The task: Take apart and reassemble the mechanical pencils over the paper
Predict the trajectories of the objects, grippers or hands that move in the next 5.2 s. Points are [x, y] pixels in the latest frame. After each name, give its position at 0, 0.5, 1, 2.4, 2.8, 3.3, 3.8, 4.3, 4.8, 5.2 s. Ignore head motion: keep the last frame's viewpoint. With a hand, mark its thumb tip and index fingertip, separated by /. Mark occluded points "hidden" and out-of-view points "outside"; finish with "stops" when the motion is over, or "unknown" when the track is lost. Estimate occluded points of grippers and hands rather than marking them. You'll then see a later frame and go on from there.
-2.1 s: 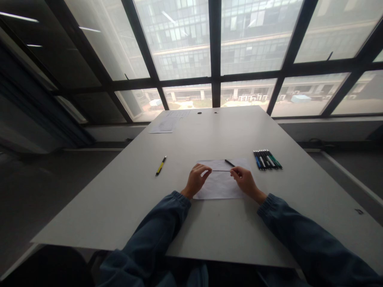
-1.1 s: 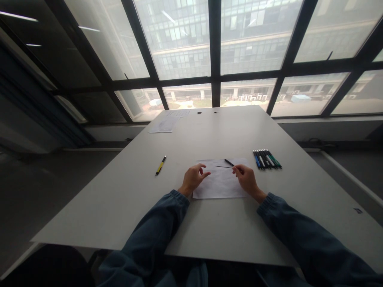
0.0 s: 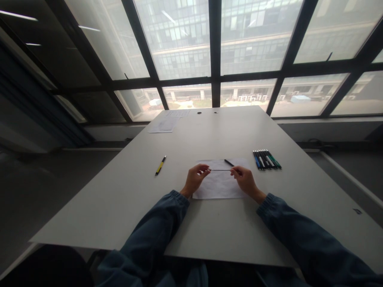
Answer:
black mechanical pencil (barrel): [229, 163] [229, 163] [229, 163] [230, 165] [229, 165] [225, 170] [221, 173] [221, 175] stops
thin pencil lead tube: [221, 170] [221, 172] [220, 172] [208, 162] [210, 165] [213, 170] hidden hidden hidden hidden
left hand: [211, 171]/[210, 168] [213, 174]/[214, 171] [214, 174]/[215, 171] [203, 165]/[203, 164] [205, 167]/[206, 167] [210, 171]/[211, 171] [212, 173]/[213, 173] [214, 174]/[214, 175] [214, 176]/[216, 171] [214, 177]/[211, 174]
right hand: [231, 169]/[231, 173] [229, 172]/[229, 176] [229, 172]/[229, 177] [235, 168]/[231, 166] [234, 168]/[231, 167] [231, 171]/[226, 170] [228, 174]/[222, 173] [226, 176]/[220, 175] [226, 176]/[219, 175] [225, 178]/[224, 177]

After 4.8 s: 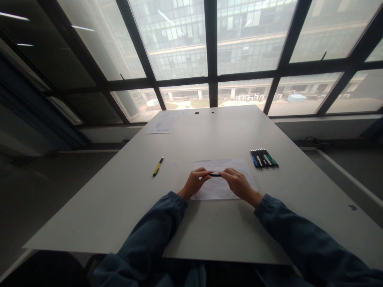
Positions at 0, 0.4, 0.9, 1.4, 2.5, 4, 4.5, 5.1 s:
left hand: [212, 176]/[214, 172] [212, 178]/[209, 175] [212, 179]/[209, 177] [212, 177]/[209, 170] [209, 172]/[206, 177] [211, 174]/[211, 176] [212, 176]/[213, 176] [209, 173]/[209, 175]
right hand: [224, 176]/[217, 175] [223, 178]/[222, 178] [220, 181]/[220, 176] [221, 178]/[221, 178] [221, 177]/[222, 178] [222, 178]/[222, 178] [221, 178]/[223, 179] [230, 167]/[228, 167]

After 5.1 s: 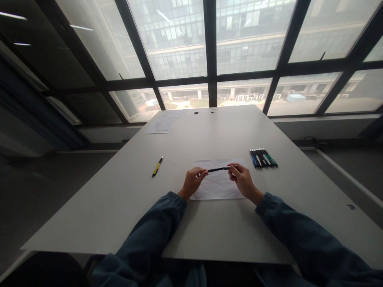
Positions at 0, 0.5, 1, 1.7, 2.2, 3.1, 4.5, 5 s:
black mechanical pencil (barrel): [219, 169] [225, 171] [232, 172] [235, 166] [238, 167] [233, 168] [225, 175] [232, 164]
left hand: [208, 172]/[208, 174] [212, 176]/[212, 181] [204, 169]/[208, 176] [206, 174]/[208, 170] [212, 184]/[212, 171] unknown
right hand: [230, 166]/[227, 167] [231, 166]/[226, 168] [245, 159]/[239, 169] [246, 158]/[233, 162] [230, 164]/[228, 166] [224, 171]/[227, 173] [219, 179]/[223, 174] [232, 164]/[231, 154]

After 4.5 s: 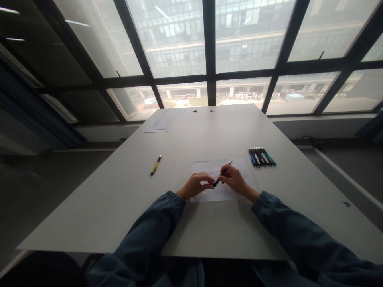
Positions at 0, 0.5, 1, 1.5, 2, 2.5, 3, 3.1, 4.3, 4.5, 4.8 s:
black mechanical pencil (barrel): [223, 174] [230, 163] [270, 146] [274, 154] [272, 156] stops
yellow and black mechanical pencil: [156, 166] [156, 166] [156, 166] [156, 166] [156, 166] [156, 166] [156, 166] [156, 166] [160, 163] [176, 161] [200, 170]
left hand: [215, 188]/[214, 183] [212, 178]/[212, 180] [210, 176]/[210, 180] [211, 178]/[211, 182] [211, 178]/[211, 182] [211, 178]/[211, 182] [210, 176]/[210, 181] [211, 177]/[210, 181] [164, 162]/[163, 160] [178, 157]/[176, 153] [201, 166]/[195, 155]
right hand: [217, 178]/[221, 173] [231, 163]/[229, 153] [273, 148]/[271, 147] [276, 155]/[275, 155] [274, 154]/[273, 156] [281, 150]/[275, 154] [243, 158]/[239, 160] [229, 171]/[224, 168] [223, 179]/[217, 175] [223, 175]/[218, 173] [219, 182]/[216, 173]

